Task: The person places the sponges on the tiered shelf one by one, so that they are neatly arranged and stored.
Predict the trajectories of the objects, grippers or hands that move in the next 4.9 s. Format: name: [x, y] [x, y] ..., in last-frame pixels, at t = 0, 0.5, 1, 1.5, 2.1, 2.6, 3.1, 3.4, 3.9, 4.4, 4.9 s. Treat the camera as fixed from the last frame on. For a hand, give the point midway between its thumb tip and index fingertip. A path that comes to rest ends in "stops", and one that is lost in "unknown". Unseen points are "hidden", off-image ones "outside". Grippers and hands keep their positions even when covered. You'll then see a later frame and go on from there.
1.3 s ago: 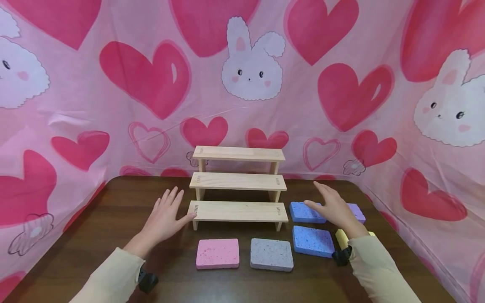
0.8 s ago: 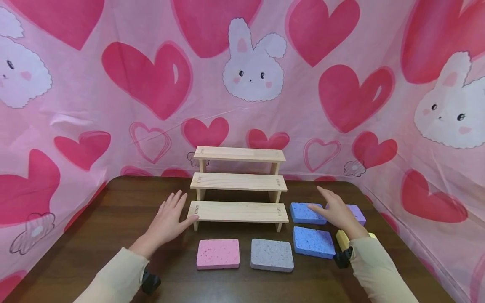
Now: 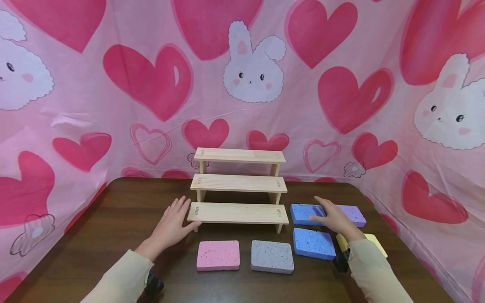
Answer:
blue sponge: [308, 214] [308, 214] [308, 214] [308, 214] [309, 214] [311, 213] [311, 209] [313, 206] [315, 199] [315, 188] [311, 175]
right hand: [314, 209] [310, 213] [310, 215] [311, 216] [311, 217] [313, 216] [316, 211] [317, 208] [320, 201] [320, 189] [316, 177]

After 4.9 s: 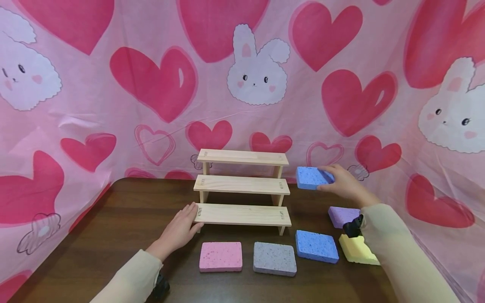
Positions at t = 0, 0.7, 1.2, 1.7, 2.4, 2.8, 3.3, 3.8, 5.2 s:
blue sponge: [314, 178] [303, 168] [290, 165] [276, 161] [255, 158] [244, 155] [235, 156] [231, 157] [225, 152]
right hand: [320, 179] [308, 168] [295, 165] [281, 161] [259, 158] [247, 156] [237, 157] stops

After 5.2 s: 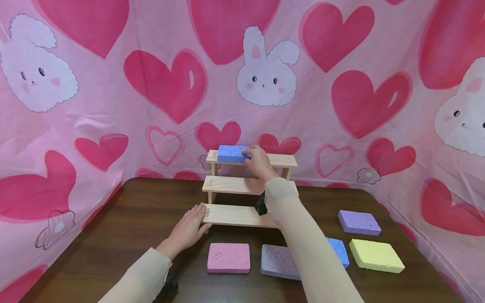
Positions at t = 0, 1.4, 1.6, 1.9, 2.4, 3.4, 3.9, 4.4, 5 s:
right hand: [243, 156] [246, 150] [249, 149] [253, 149] [262, 153] [307, 163] [326, 169] [345, 174] [361, 188]

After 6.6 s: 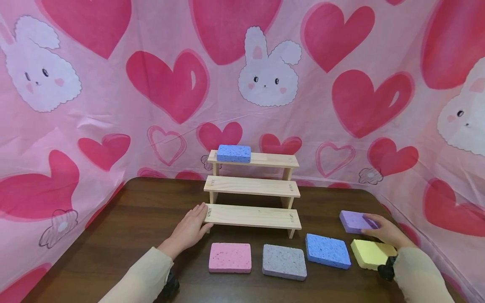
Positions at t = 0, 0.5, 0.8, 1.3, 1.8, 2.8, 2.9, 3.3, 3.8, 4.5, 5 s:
purple sponge: [361, 222] [361, 222] [360, 222] [357, 220] [358, 221] [355, 216] [355, 214] [354, 208] [349, 197] [338, 185] [327, 176]
right hand: [366, 225] [364, 222] [361, 223] [360, 224] [361, 226] [361, 222] [361, 221] [359, 213] [355, 201] [342, 188] [331, 179]

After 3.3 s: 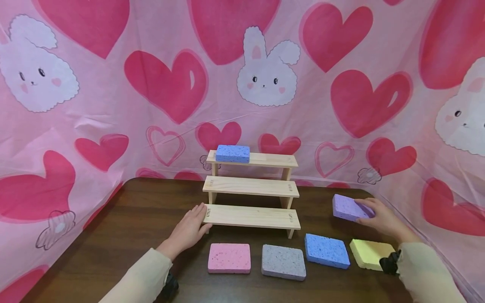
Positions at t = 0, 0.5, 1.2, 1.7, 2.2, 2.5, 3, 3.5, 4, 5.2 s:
purple sponge: [353, 208] [349, 196] [337, 184] [325, 176] [312, 170] [304, 167] [291, 160] [284, 158] [278, 158] [272, 156]
right hand: [358, 213] [354, 201] [341, 188] [330, 179] [317, 173] [309, 169] [295, 162] [288, 161] [282, 161] [277, 158]

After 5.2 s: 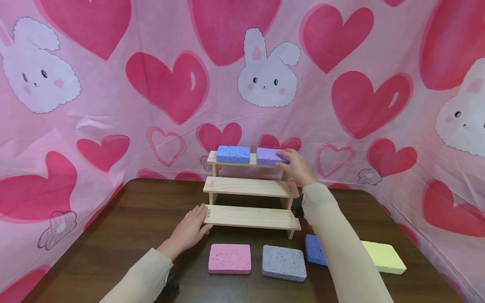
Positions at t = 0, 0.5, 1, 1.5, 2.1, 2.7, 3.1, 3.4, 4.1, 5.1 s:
right hand: [277, 159] [277, 158] [277, 159] [285, 154] [296, 156] [308, 177] [313, 192] [318, 204] [324, 229] [329, 252]

